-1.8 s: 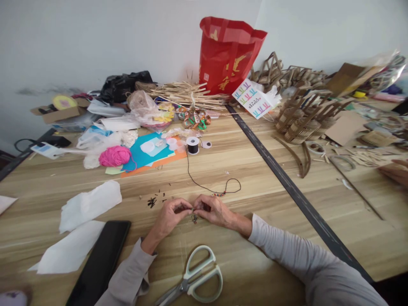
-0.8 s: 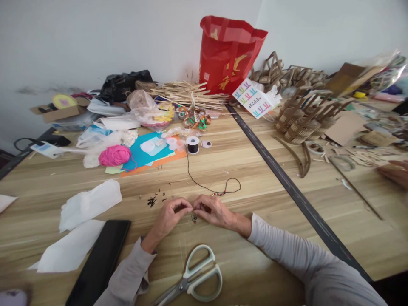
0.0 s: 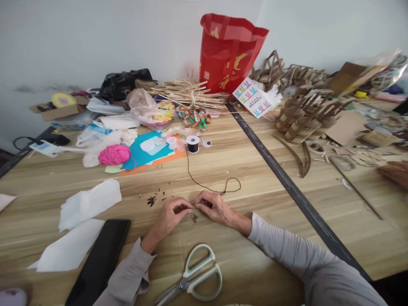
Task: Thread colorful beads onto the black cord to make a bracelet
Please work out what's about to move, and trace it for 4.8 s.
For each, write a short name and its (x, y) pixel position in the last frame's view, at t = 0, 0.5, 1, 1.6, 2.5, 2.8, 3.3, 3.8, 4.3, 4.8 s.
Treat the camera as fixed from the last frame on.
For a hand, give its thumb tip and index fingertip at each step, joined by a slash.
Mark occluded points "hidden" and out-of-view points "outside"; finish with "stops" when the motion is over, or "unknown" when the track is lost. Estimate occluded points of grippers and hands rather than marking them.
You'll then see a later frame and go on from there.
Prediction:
left hand: (192, 209)/(192, 211) (192, 213)/(194, 217) (193, 215)/(195, 218) (194, 215)/(197, 219) (188, 208)/(190, 207) stops

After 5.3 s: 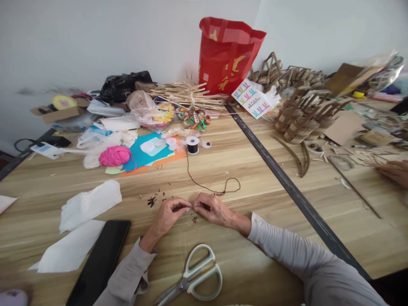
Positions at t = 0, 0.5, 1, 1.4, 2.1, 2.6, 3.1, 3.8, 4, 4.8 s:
left hand: (189, 209)/(191, 208) (190, 209)/(191, 208) (192, 210)/(192, 208) (192, 209)/(191, 210) (191, 207)/(190, 210) (191, 207)/(190, 210) (191, 207)/(191, 209) (195, 216)/(197, 217) stops

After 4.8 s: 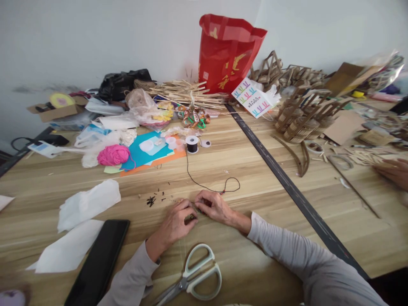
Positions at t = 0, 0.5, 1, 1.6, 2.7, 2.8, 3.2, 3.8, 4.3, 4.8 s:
left hand: (194, 219)/(196, 220) (190, 208)/(191, 208) (190, 207)/(190, 205) (189, 208)/(189, 206) (190, 208)/(191, 206) (189, 208)/(191, 206) (190, 208)/(191, 206) (192, 210)/(191, 209) stops
right hand: (196, 204)/(197, 206) (196, 205)/(196, 208) (196, 207)/(195, 209) (197, 208)/(196, 211) (197, 208)/(196, 211) (196, 208)/(195, 211) (196, 209)/(195, 211) (193, 212)/(195, 209) (198, 212)/(196, 210) (192, 213)/(193, 212)

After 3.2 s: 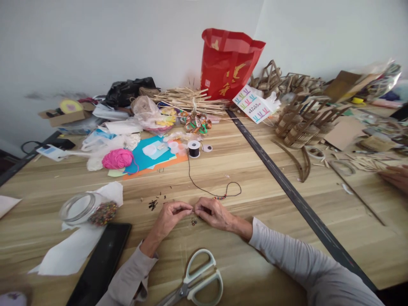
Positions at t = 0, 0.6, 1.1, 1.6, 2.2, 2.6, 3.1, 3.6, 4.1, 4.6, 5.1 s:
left hand: (192, 212)/(193, 210) (194, 214)/(193, 213) (192, 211)/(190, 214) (192, 212)/(191, 215) (191, 212)/(190, 214) (194, 225)/(195, 224) (193, 223)/(194, 226) (188, 221)/(190, 225) (193, 222)/(194, 221) (196, 218)/(196, 224) (195, 218)/(198, 223)

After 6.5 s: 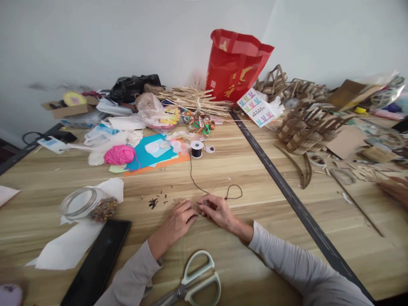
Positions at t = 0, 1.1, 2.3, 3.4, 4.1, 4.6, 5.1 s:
left hand: (197, 215)/(198, 219) (191, 211)/(192, 210) stops
right hand: (199, 208)/(200, 207) (198, 211)/(198, 213) stops

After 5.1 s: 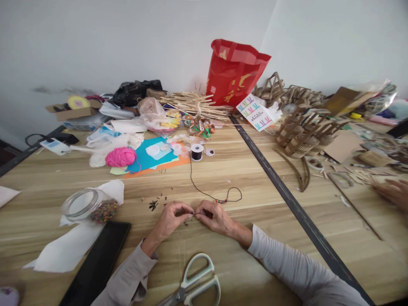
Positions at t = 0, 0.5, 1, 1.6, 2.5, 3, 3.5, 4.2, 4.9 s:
black cord with colorful beads: (221, 201) (221, 201) (221, 201) (221, 201) (214, 205) (213, 204) (219, 202) stops
right hand: (197, 216)/(197, 217) (197, 216)/(197, 217) (197, 216)/(196, 217) (196, 218)/(197, 217) (225, 184)/(218, 191) (214, 192)/(214, 191) (197, 220)/(197, 221) stops

